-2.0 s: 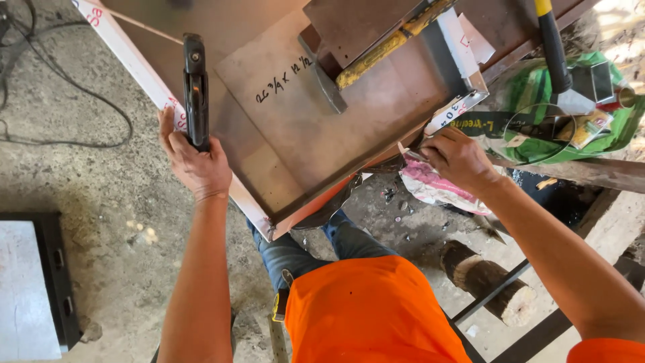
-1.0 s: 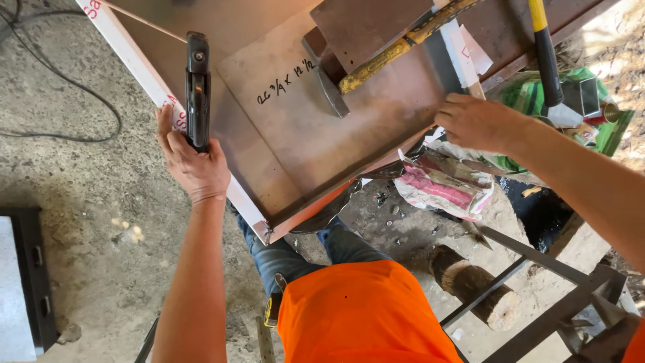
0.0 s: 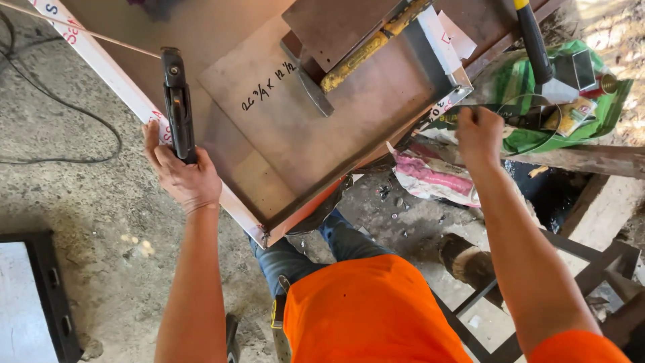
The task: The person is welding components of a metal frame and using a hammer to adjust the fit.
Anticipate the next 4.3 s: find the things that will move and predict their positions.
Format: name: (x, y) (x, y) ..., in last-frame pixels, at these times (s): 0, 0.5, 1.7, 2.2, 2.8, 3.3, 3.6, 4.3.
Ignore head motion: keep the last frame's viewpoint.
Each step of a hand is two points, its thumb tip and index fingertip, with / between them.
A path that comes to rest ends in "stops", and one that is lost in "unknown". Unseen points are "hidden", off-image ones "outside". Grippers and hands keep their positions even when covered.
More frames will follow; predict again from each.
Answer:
black welding electrode holder with rod: (178, 105) (175, 102) (173, 96) (169, 83) (171, 87) (171, 80) (175, 79) (162, 78)
black and white protective film strip: (443, 117) (412, 123) (381, 148) (368, 152) (335, 219) (301, 238) (293, 236) (372, 161)
left hand: (189, 148)/(177, 144) (189, 142)/(163, 126) (191, 138)/(163, 117) (184, 129)/(156, 109) (186, 130)/(157, 116) (186, 128)/(157, 109) (187, 127)/(161, 111) (180, 129)/(149, 108)
right hand: (459, 112)/(457, 127) (421, 105)/(429, 115) (391, 140)/(391, 155) (374, 144)/(370, 159) (337, 242)/(339, 242) (301, 226)/(298, 230) (287, 225)/(281, 229) (369, 147)/(366, 153)

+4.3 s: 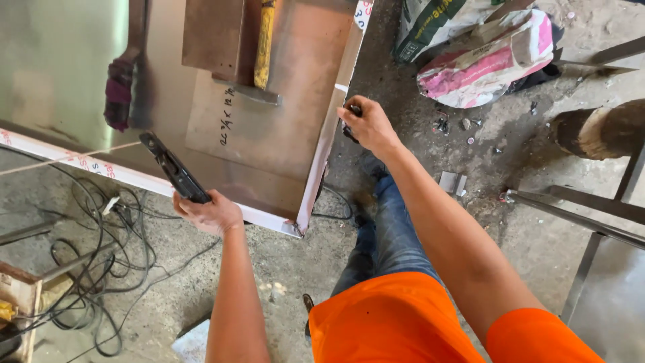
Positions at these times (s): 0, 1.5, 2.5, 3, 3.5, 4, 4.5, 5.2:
black welding electrode holder with rod: (172, 168) (182, 170) (186, 170) (186, 178) (188, 180) (187, 174) (191, 174) (193, 175)
black and white protective film strip: (351, 119) (378, 100) (380, 32) (387, 36) (380, 27) (389, 23) (398, 18) (403, 13)
left hand: (205, 193)/(179, 192) (206, 193)/(182, 191) (208, 189)/(186, 188) (207, 188)/(191, 188) (208, 191)/(192, 188) (211, 194)/(193, 194) (214, 194)/(201, 198) (215, 194)/(199, 195)
right hand: (338, 110)/(343, 116) (367, 95)/(374, 97) (371, 28)/(382, 26) (372, 36)/(383, 33) (370, 25)/(377, 13) (378, 30)/(380, 24) (384, 23)/(387, 13) (393, 13)/(399, 9)

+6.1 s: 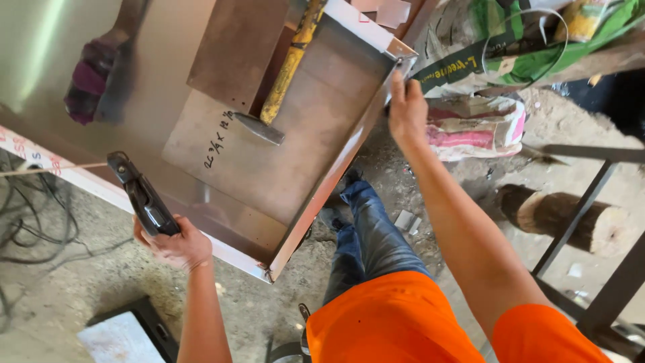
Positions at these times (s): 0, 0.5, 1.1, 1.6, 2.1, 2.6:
black welding electrode holder with rod: (141, 196) (122, 193) (121, 194) (121, 198) (116, 193) (128, 175)
black and white protective film strip: (391, 105) (365, 140) (362, 163) (358, 142) (345, 226) (396, 216)
left hand: (172, 217)/(148, 215) (161, 217)/(132, 222) (160, 221)/(132, 223) (160, 225)/(134, 225) (157, 218)/(120, 216) (165, 202)/(135, 204)
right hand: (397, 76)/(399, 95) (383, 116)/(373, 128) (375, 147)/(365, 137) (360, 135)/(363, 136) (362, 255)/(362, 251) (401, 223)/(401, 223)

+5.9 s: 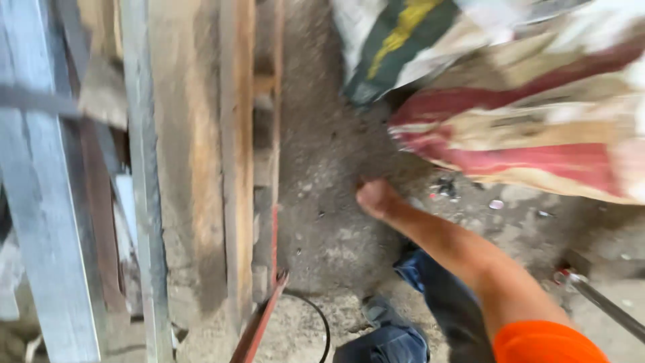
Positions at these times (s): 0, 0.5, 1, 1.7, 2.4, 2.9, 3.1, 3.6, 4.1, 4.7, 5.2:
right hand: (366, 179)/(365, 172) (500, 180)/(519, 167) (471, 288)/(469, 276) outside outside outside outside outside outside outside outside

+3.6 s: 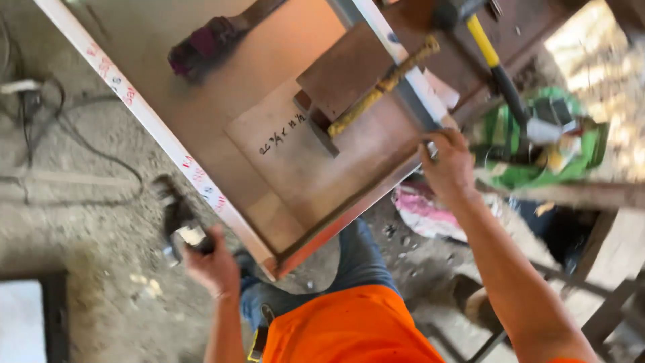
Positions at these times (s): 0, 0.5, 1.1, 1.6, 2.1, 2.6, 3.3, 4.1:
black welding electrode holder with rod: (181, 217) (251, 330) (322, 311) (315, 305) (316, 309) (319, 305) (320, 303) (338, 300)
hammer with worn yellow handle: (373, 97) (364, 99) (342, 192) (358, 208) (346, 216) (336, 234) (378, 199) (380, 186)
left hand: (215, 226)/(202, 226) (282, 294)/(284, 303) (334, 269)/(333, 270) (331, 268)/(334, 271) (332, 269)/(337, 273) (334, 267)/(339, 270) (336, 263)/(342, 266) (353, 258)/(353, 261)
right hand: (419, 144)/(424, 135) (382, 102)/(378, 89) (368, 187)/(362, 175) (355, 196)/(336, 184) (347, 206)/(328, 196) (335, 225)/(318, 219) (379, 187)/(359, 177) (385, 186)/(361, 175)

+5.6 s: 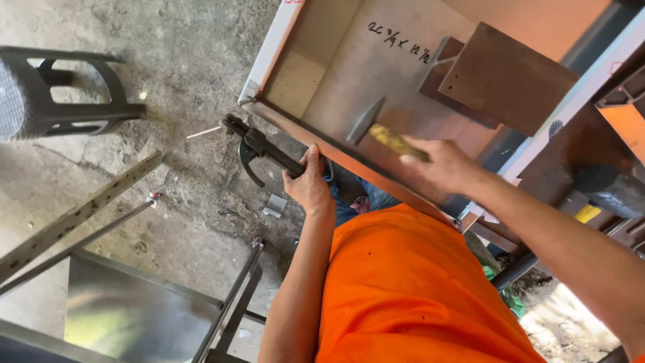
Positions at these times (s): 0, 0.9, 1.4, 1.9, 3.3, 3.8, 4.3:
black welding electrode holder with rod: (261, 146) (263, 144) (301, 143) (313, 143) (281, 190) (233, 251) (236, 254)
hammer with worn yellow handle: (408, 151) (423, 129) (415, 131) (442, 143) (443, 174) (435, 165) (386, 148)
left hand: (310, 147)/(305, 152) (315, 149)/(309, 154) (329, 152)/(319, 157) (336, 153)/(326, 157) (311, 194)/(305, 195) (266, 240)/(264, 245) (262, 248)/(259, 250)
right hand: (406, 157)/(406, 131) (422, 145)/(427, 121) (401, 145)/(406, 122) (432, 157)/(434, 136) (443, 175)/(439, 155) (429, 174)/(429, 154) (381, 150)/(382, 129)

